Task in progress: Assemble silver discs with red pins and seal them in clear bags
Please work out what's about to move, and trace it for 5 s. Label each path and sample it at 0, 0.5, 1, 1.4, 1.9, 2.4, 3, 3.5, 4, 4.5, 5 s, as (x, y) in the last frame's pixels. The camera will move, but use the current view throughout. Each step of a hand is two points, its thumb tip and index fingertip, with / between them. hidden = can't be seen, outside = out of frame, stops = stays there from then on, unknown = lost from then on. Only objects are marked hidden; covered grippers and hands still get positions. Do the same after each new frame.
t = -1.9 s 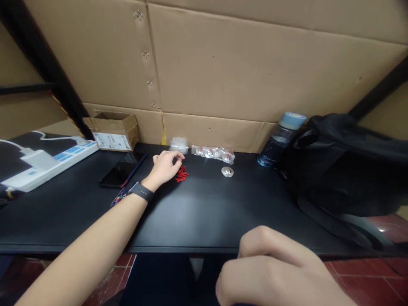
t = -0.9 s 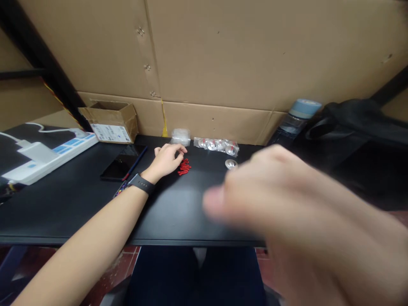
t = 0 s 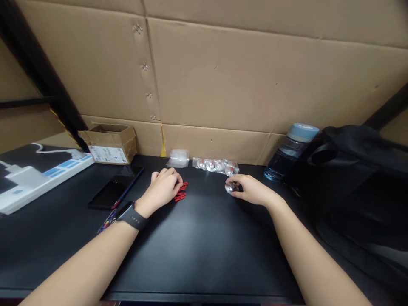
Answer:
silver disc: (231, 186) (229, 185) (219, 180) (205, 184) (200, 187) (200, 188) (200, 186) (203, 190) (201, 194) (208, 195) (208, 195)
red pin: hidden (191, 180) (193, 183) (199, 187) (197, 188) (198, 188) (202, 188) (204, 189) (205, 190) (209, 192) (209, 194)
left hand: (180, 182)/(180, 185) (188, 180)/(186, 183) (195, 185)/(193, 183) (198, 186)/(199, 187) (197, 187)/(199, 186) (197, 186)/(199, 186) (197, 185)/(198, 185) (200, 188)/(200, 188) (204, 196)/(205, 189) (176, 183)/(185, 181) (173, 180)/(179, 181)
right hand: (234, 193)/(227, 186) (233, 192)/(226, 186) (220, 189)/(214, 177) (204, 197)/(207, 176) (200, 200)/(203, 179) (200, 199)/(204, 179) (203, 192)/(212, 180) (205, 189)/(213, 181) (211, 189)/(210, 184) (215, 190)/(209, 184) (231, 197)/(226, 186)

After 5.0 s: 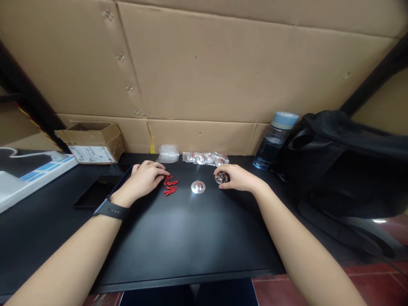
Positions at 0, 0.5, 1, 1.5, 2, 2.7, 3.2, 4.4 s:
silver disc: (221, 178) (219, 178) (219, 174) (202, 170) (191, 176) (189, 178) (189, 178) (187, 189)
red pin: hidden hidden (175, 168) (184, 173) (188, 176) (189, 177) (191, 179) (191, 186)
left hand: (163, 175)/(169, 176) (170, 180)/(168, 182) (172, 169)/(171, 171) (183, 173)/(181, 173) (186, 175)/(187, 178) (186, 177)/(188, 179) (185, 176)/(188, 178) (194, 191)/(194, 191)
right hand: (221, 187)/(215, 177) (222, 186)/(217, 178) (219, 182)/(217, 172) (202, 178)/(202, 165) (190, 187)/(194, 169) (187, 191)/(191, 172) (185, 191)/(193, 172) (197, 181)/(193, 175)

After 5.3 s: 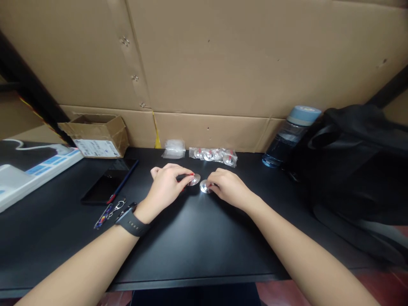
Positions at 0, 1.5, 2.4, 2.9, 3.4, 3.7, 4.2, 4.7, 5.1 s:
silver disc: (205, 186) (200, 180) (206, 174) (206, 172) (233, 153) (231, 156) (224, 177) (218, 188) (214, 191)
silver disc: (194, 179) (199, 179) (205, 173) (206, 171) (232, 152) (228, 156) (221, 176) (216, 188) (212, 192)
red pin: (208, 184) hidden (212, 173) (213, 172) (238, 156) (234, 159) (227, 175) (221, 186) (216, 188)
red pin: (192, 176) (192, 175) (199, 175) (199, 173) (224, 153) (221, 158) hidden hidden hidden
small clear plastic bag: hidden hidden (174, 147) (174, 147) (194, 155) (211, 185) (204, 183) stops
left hand: (193, 175)/(193, 177) (198, 177)/(197, 179) (172, 167)/(174, 163) (174, 167)/(174, 157) (190, 171)/(192, 164) (202, 197)/(202, 201) (205, 207)/(215, 197) (205, 210)/(218, 202) (204, 208)/(216, 204)
right hand: (211, 185)/(208, 190) (203, 179)/(198, 169) (204, 184)/(203, 165) (205, 181)/(206, 164) (229, 158)/(235, 142) (226, 163)/(232, 144) (222, 187)/(217, 169) (221, 201)/(213, 185) (217, 202)/(213, 190)

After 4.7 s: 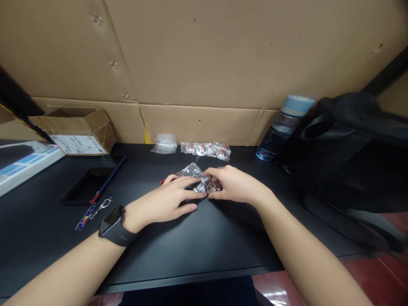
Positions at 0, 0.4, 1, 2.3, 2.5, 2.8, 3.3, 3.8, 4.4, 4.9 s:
silver disc: (208, 183) (204, 186) (201, 184) (197, 171) (198, 170) (198, 172) (198, 170) (200, 171) (199, 172) (199, 176)
silver disc: (207, 183) (203, 187) (200, 186) (197, 172) (198, 171) (198, 173) (198, 171) (200, 172) (199, 173) (199, 177)
red pin: (212, 180) (207, 182) (200, 180) hidden hidden hidden hidden hidden hidden hidden
small clear plastic bag: (193, 178) (194, 179) (192, 178) (198, 178) (199, 178) (198, 178) (199, 174) (202, 178) (203, 178) (199, 178)
left hand: (195, 206)/(209, 197) (194, 203)/(207, 199) (195, 207)/(206, 200) (190, 197)/(195, 192) (181, 181)/(191, 173) (189, 181)/(192, 175) (190, 180)/(190, 180) (190, 184)/(196, 178) (190, 185)/(195, 184) (187, 184)/(190, 184)
right hand: (212, 196)/(205, 180) (208, 197)/(204, 185) (208, 189)/(198, 180) (201, 173)/(198, 166) (211, 170)/(204, 167) (207, 176)/(203, 173) (207, 172)/(202, 173) (211, 174)/(208, 172) (214, 171)/(212, 174) (214, 177)/(209, 175)

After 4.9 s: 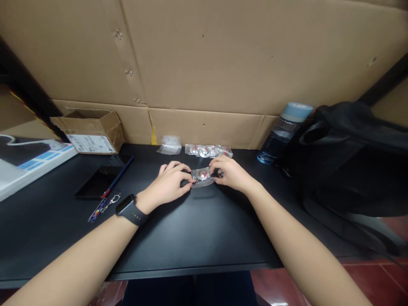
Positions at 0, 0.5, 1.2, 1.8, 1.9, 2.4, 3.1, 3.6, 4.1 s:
left hand: (191, 184)/(194, 184) (190, 183)/(192, 183) (191, 188)/(193, 184) (192, 177)/(193, 164) (193, 177)/(195, 167) (196, 181)/(201, 174) (197, 184)/(204, 175) (195, 178)/(200, 173) (193, 174)/(194, 166)
right hand: (216, 177)/(212, 176) (211, 175)/(208, 177) (218, 179)/(214, 179) (210, 173)/(206, 162) (209, 174)/(206, 169) (207, 182)/(203, 173) (204, 187)/(204, 182) (205, 183)/(206, 178) (206, 179)/(202, 174)

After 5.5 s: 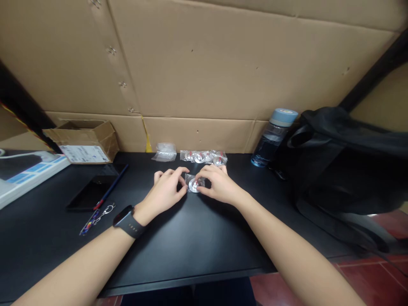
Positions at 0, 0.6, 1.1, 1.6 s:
silver disc: (194, 184) (192, 171) hidden hidden
silver disc: (194, 185) (192, 171) hidden hidden
small clear plastic bag: (194, 184) (191, 171) (193, 164) (190, 164)
left hand: (185, 186)/(189, 173) (172, 172)/(176, 166) (172, 174)/(176, 170) (176, 175)/(181, 176)
right hand: (198, 188)/(197, 182) (199, 177)/(196, 178) (196, 177)/(194, 173) (193, 177)/(191, 171)

